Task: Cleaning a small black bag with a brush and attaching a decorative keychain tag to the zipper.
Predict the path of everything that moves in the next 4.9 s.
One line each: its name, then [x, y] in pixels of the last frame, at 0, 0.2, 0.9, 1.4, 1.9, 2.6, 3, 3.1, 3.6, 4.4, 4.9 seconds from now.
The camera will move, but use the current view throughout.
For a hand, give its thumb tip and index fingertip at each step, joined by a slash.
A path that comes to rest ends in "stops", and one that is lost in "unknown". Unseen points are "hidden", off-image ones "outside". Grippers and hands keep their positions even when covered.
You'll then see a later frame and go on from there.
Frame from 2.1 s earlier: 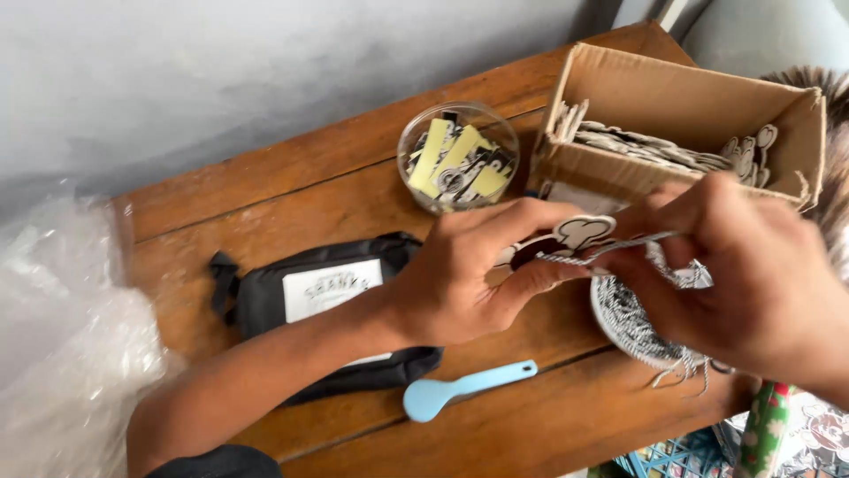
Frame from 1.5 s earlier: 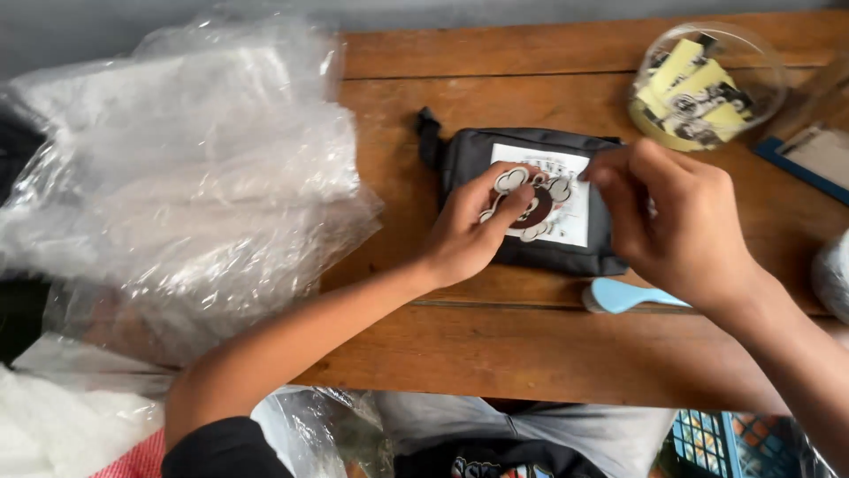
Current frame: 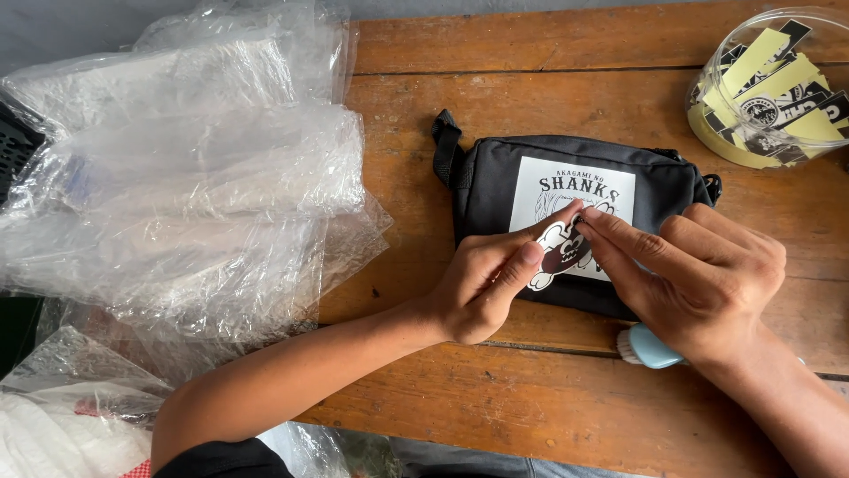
small black zip bag with white label: [580, 223] [580, 223] [580, 223] [580, 223] [580, 223] [580, 223] [580, 223] [580, 223] [580, 223] [580, 223] [666, 144]
skull-and-crossbones hang tag: [561, 248] [562, 251] [558, 251] [567, 256] [554, 266] [546, 285] [563, 254] [580, 264] [614, 277] [784, 245] hidden
black-and-white tag string: [578, 219] [573, 218] [573, 219] [576, 229] [567, 239] [564, 252] [579, 232] [579, 231] [640, 250] [827, 165] [780, 161]
left hand: [534, 249]/[571, 205] [535, 243]/[569, 200] [534, 238]/[571, 196] [542, 253]/[573, 211] [545, 244]/[566, 224] [554, 238]/[558, 246] [551, 217]/[549, 218] [539, 203]/[541, 208] [606, 223]/[598, 222] [816, 111]/[818, 75] [692, 94]/[697, 61]
right hand: [588, 222]/[596, 215] [586, 223]/[592, 216] [585, 222]/[593, 223] [588, 230]/[597, 230] [600, 240]/[587, 231] [583, 257]/[587, 243] [626, 264]/[607, 234] [640, 272]/[606, 262] [709, 264]/[672, 232] [847, 143]/[836, 127] outside

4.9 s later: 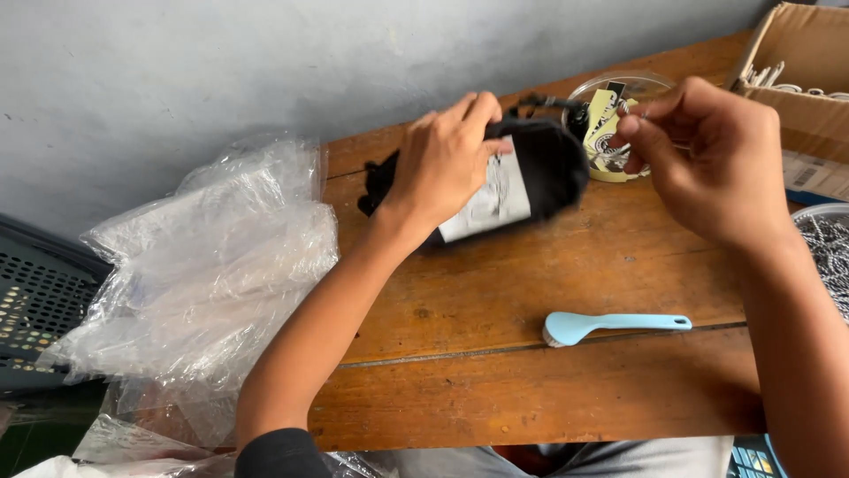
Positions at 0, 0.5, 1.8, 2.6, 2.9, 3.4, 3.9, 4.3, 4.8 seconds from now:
small black zip bag with white label: [484, 179] [499, 162] [476, 197] [469, 202] [469, 201] [470, 203] [471, 203] [466, 212] [454, 216]
skull-and-crossbones hang tag: hidden hidden [682, 193] [685, 191] [676, 194] [665, 197] [655, 185] [658, 208] hidden
black-and-white tag string: [552, 174] [535, 177] [558, 221] [562, 221] [547, 210] [542, 212] [547, 216] [550, 219] [554, 222]
left hand: [510, 147]/[492, 131] [462, 174]/[486, 178] [530, 217]/[547, 212] [520, 215]/[558, 204] [532, 212]/[536, 207] [531, 215]/[537, 211] [531, 217]/[536, 214] [522, 217]/[525, 215] [522, 229]/[519, 225]
right hand: [622, 123]/[633, 132] [540, 183]/[547, 182] [581, 219]/[569, 222] [581, 223]/[575, 227] [564, 210]/[559, 209] [559, 209]/[548, 208] [565, 204]/[549, 210] [563, 214]/[546, 214] [564, 216]/[560, 218]

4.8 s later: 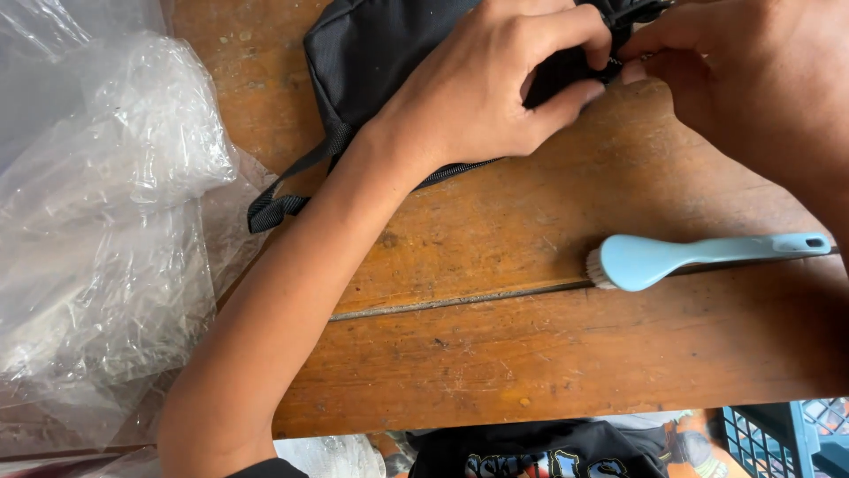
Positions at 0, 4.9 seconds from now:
small black zip bag with white label: [444, 53] [457, 82]
black-and-white tag string: [617, 62] [648, 65]
left hand: [592, 81]/[593, 72] [585, 38]/[613, 50]
right hand: [638, 50]/[630, 53] [682, 27]/[716, 61]

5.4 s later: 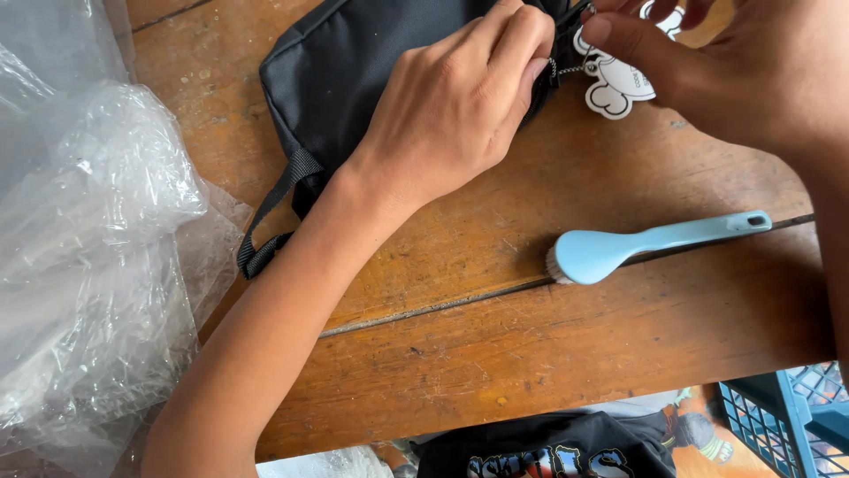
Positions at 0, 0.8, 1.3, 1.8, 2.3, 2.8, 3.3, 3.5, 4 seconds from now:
skull-and-crossbones hang tag: [633, 60] [605, 92] [599, 97] [602, 99] [606, 101] [606, 96] [611, 94] stops
black-and-white tag string: [573, 68] [554, 48] [551, 68] [556, 58] [549, 81] [539, 81] [551, 68] [555, 63] [567, 50]
left hand: [537, 52]/[526, 62] [539, 24]/[538, 26] [537, 34]/[529, 16] [551, 38]/[515, 38] [546, 51]/[545, 59] [544, 50]/[538, 58] [551, 60]/[547, 53] [554, 54]/[554, 43] [557, 63]/[566, 11]
right hand: [592, 9]/[608, 9] [573, 25]/[600, 26] [561, 47]/[565, 46] [548, 50]/[556, 37] [547, 56]/[561, 51] [546, 68]/[558, 76] [555, 78]/[554, 89] [544, 83]/[555, 88] [591, 61]/[577, 35]

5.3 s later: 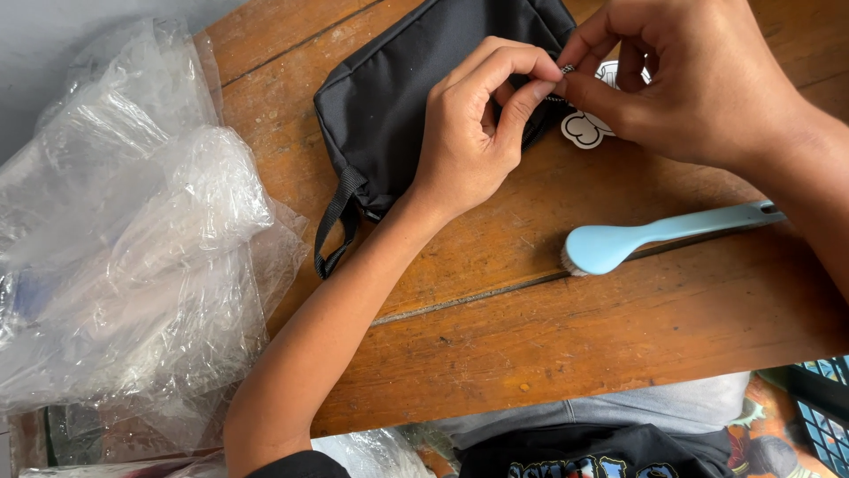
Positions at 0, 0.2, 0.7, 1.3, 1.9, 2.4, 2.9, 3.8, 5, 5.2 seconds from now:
skull-and-crossbones hang tag: [610, 98] [608, 97] [605, 109] [604, 111] [612, 113] [606, 113] [606, 112] [605, 123] stops
black-and-white tag string: [562, 80] [558, 77] [562, 87] [557, 82] [567, 87] [558, 85] [555, 96] [564, 100] [560, 111] [566, 110]
left hand: [544, 78]/[556, 83] [541, 73]/[554, 76] [538, 76]/[547, 73] [540, 73]/[547, 65] [544, 83]/[547, 82] [541, 71]/[524, 57] [532, 72]/[509, 59] [545, 84]/[521, 55] [563, 109]/[510, 93] [564, 105]/[546, 113]
right hand: [565, 77]/[567, 70] [559, 91]/[559, 74] [566, 64]/[575, 73] [570, 65]/[575, 69] [601, 59]/[594, 60] [562, 52]/[569, 42] [560, 73]/[559, 41] [565, 60]/[570, 66] [566, 118]/[564, 98] [573, 116]/[570, 104]

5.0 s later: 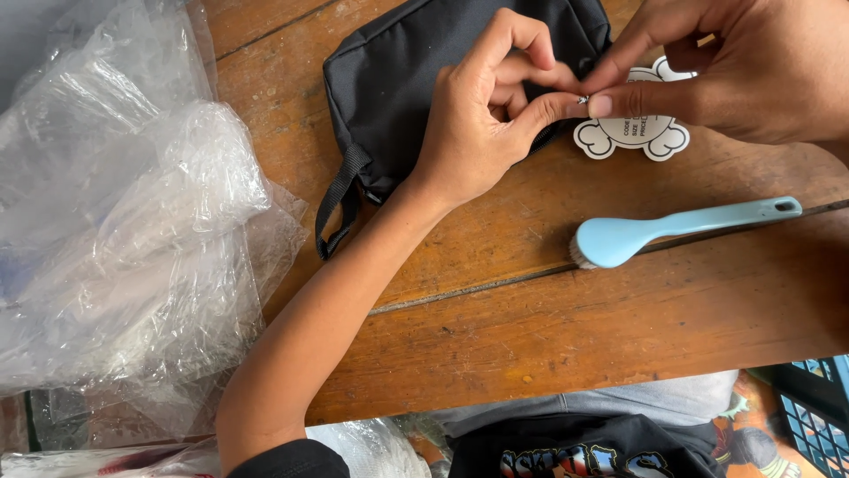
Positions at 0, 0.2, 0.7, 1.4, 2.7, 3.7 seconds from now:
skull-and-crossbones hang tag: [633, 112] [635, 115] [633, 123] [637, 121] [631, 130] [635, 130]
left hand: [589, 96]/[534, 77] [589, 93]/[570, 100] [583, 90]/[582, 89] [593, 91]/[590, 97] [573, 86]/[569, 91] [570, 90]/[560, 103]
right hand: [587, 107]/[586, 86] [595, 105]/[592, 93] [592, 75]/[591, 67] [598, 80]/[607, 89] [594, 73]/[597, 77] [612, 80]/[598, 60]

